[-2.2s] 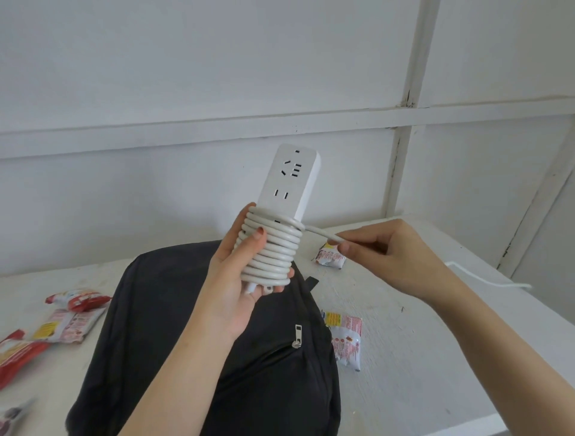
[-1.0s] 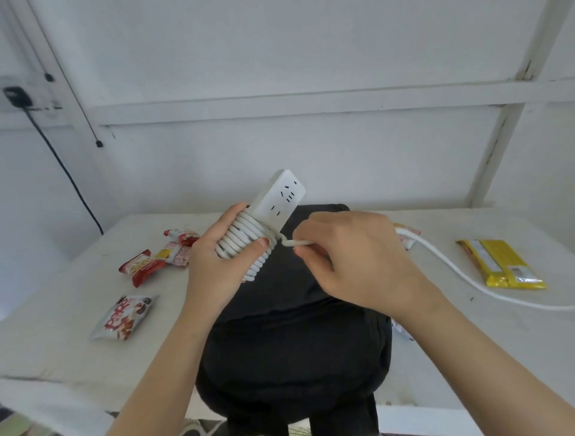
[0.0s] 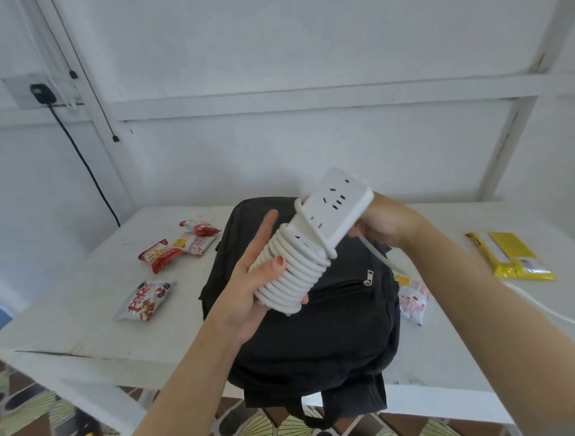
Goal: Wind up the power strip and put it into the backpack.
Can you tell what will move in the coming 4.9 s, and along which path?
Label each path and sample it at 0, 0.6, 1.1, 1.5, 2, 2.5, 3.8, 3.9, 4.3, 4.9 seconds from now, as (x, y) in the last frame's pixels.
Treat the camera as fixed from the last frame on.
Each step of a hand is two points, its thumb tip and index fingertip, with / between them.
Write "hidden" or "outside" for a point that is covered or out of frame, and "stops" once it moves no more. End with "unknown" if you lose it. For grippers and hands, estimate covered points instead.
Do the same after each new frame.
white power strip with cord: (310, 241) (362, 203) (407, 202) (389, 198) (426, 193) (482, 180) (386, 177) (395, 175) (464, 179) outside
left hand: (294, 267)/(288, 216) (355, 218)/(329, 187) (413, 207)/(391, 185) (389, 205)/(370, 181) (418, 210)/(393, 167) (484, 202)/(435, 119) (388, 184)/(375, 158) (400, 182)/(380, 158) (454, 191)/(450, 160) outside/(523, 166)
right hand: (329, 215)/(324, 222) (375, 202)/(370, 212) (420, 196)/(410, 214) (464, 215)/(498, 223) (467, 179)/(471, 191) (449, 147)/(435, 146) (445, 196)/(458, 211) (455, 186)/(477, 200) (521, 160)/(506, 168) outside/(568, 179)

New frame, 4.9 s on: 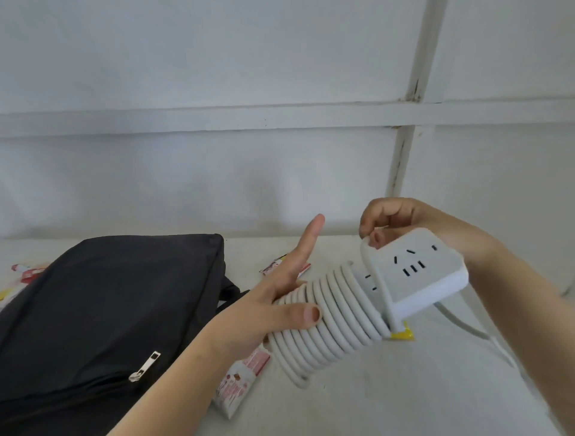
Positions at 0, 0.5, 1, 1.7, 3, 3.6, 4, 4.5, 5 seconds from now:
white power strip with cord: (364, 301) (415, 299) (422, 274) (434, 257) (239, 233) (281, 318) (291, 295) (275, 300) (266, 308)
left hand: (332, 314)/(319, 224) (393, 302)/(397, 253) (413, 271)/(422, 241) (412, 260)/(426, 214) (248, 249)/(233, 189) (223, 374)/(233, 209) (258, 344)/(248, 230) (260, 345)/(228, 234) (271, 342)/(254, 239)
right hand: (366, 253)/(364, 242) (430, 299)/(453, 304) (452, 298)/(434, 302) (504, 209)/outside (290, 244)/(306, 262) (307, 220)/(276, 213) (296, 266)/(277, 275) (299, 256)/(288, 282) (280, 270)/(268, 282)

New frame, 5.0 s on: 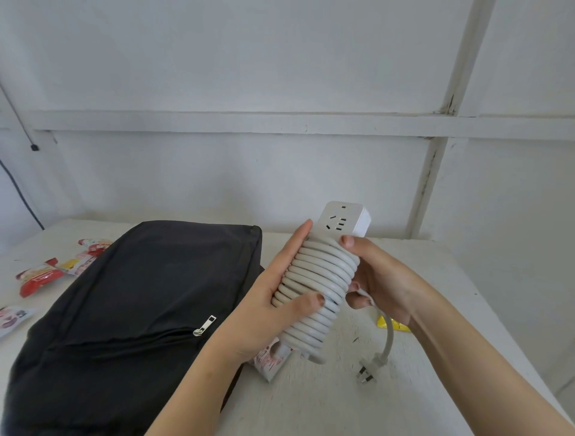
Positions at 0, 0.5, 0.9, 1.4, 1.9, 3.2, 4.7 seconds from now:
white power strip with cord: (322, 276) (278, 262) (272, 265) (305, 292) (327, 300) (303, 275) (289, 278)
left hand: (331, 297)/(316, 220) (280, 284)/(266, 223) (290, 288)/(271, 230) (305, 329)/(306, 248) (321, 351)/(251, 207) (311, 309)/(246, 220) (297, 302)/(274, 241)
right hand: (335, 246)/(318, 260) (340, 268)/(334, 280) (364, 253)/(352, 256) (323, 227)/(325, 232) (331, 253)/(337, 257) (336, 251)/(371, 187) (304, 273)/(334, 220)

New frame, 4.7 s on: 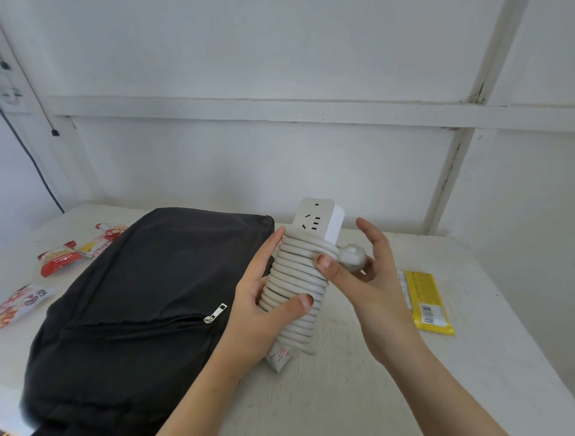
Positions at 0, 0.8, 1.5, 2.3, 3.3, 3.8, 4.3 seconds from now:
white power strip with cord: (303, 270) (237, 285) (170, 272) (139, 251) (37, 332) (117, 307) (91, 321)
left hand: (310, 294)/(288, 231) (249, 308)/(215, 246) outside/(133, 326) (94, 309)/(111, 297) (114, 251)/(136, 228) (111, 253)/(130, 228) (112, 260)/(132, 233)
right hand: (318, 265)/(351, 212) (238, 275)/(258, 215) (177, 266)/(207, 205) (141, 238)/(180, 181) outside (100, 323)/(67, 303) (62, 364)/(61, 322)

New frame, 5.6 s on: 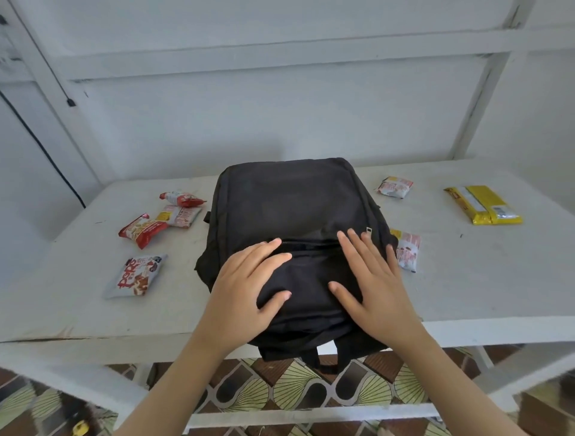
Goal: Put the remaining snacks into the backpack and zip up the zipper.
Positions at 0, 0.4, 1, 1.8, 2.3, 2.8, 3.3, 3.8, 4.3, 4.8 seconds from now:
yellow wafer pack: (482, 204) (482, 204) (490, 199) (451, 174) (407, 193) (380, 219) (341, 255) (311, 262) (308, 226) (291, 230)
pink and white snack packet: (406, 250) (406, 250) (416, 244) (356, 230) (315, 273) (304, 276) stops
left hand: (289, 287)/(289, 255) (372, 242)/(374, 236) (431, 251)/(403, 217) (374, 252)/(363, 202) (329, 297)/(331, 249) (282, 248)/(295, 224) (281, 212)/(285, 201) (279, 187)/(279, 177) (281, 179)/(281, 168) (283, 186)/(282, 172)
right hand: (331, 278)/(337, 232) (428, 254)/(425, 233) (472, 218)/(498, 215) (463, 195)/(452, 197) (426, 224)/(415, 221) (414, 256)/(401, 240) (389, 288)/(381, 263) (368, 289)/(361, 261) (301, 244)/(336, 207) (311, 247)/(326, 168)

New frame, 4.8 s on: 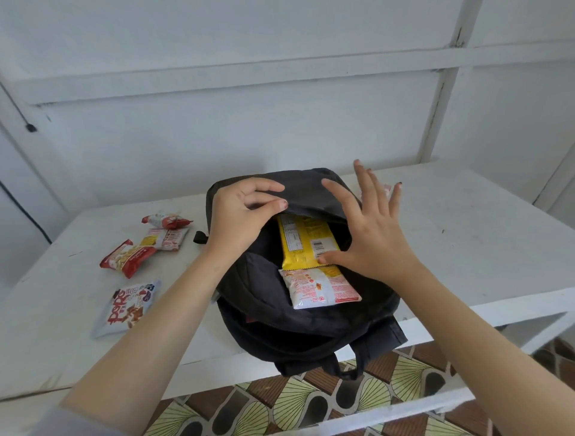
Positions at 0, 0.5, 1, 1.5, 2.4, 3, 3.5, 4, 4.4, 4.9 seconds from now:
yellow wafer pack: (307, 240) (303, 227) (299, 233) (299, 233) (299, 233) (299, 233) (299, 233) (299, 233) (299, 233) hidden
pink and white snack packet: (319, 287) (319, 287) (306, 268) (272, 239) hidden hidden hidden (279, 240) (279, 240) hidden
small pink and white snack packet: (387, 191) (387, 191) (387, 191) (387, 191) (387, 191) (378, 193) (366, 193) (329, 255) (327, 227) hidden
left hand: (286, 198)/(285, 185) (284, 199)/(284, 189) (284, 198)/(284, 186) (280, 205)/(279, 188) (352, 206)/(343, 190) (353, 209)/(348, 188) (312, 260)/(322, 229) (295, 200)/(298, 189) (295, 201)/(298, 191) (222, 245)/(226, 235)
right hand: (316, 255)/(325, 178) (314, 228)/(317, 190) (316, 269)/(311, 264) (279, 227)/(299, 218) (391, 206)/(391, 195) (386, 195)/(384, 195) (382, 202)/(378, 196) (345, 261)/(342, 254) (343, 224)/(351, 204) (266, 243)/(252, 224)

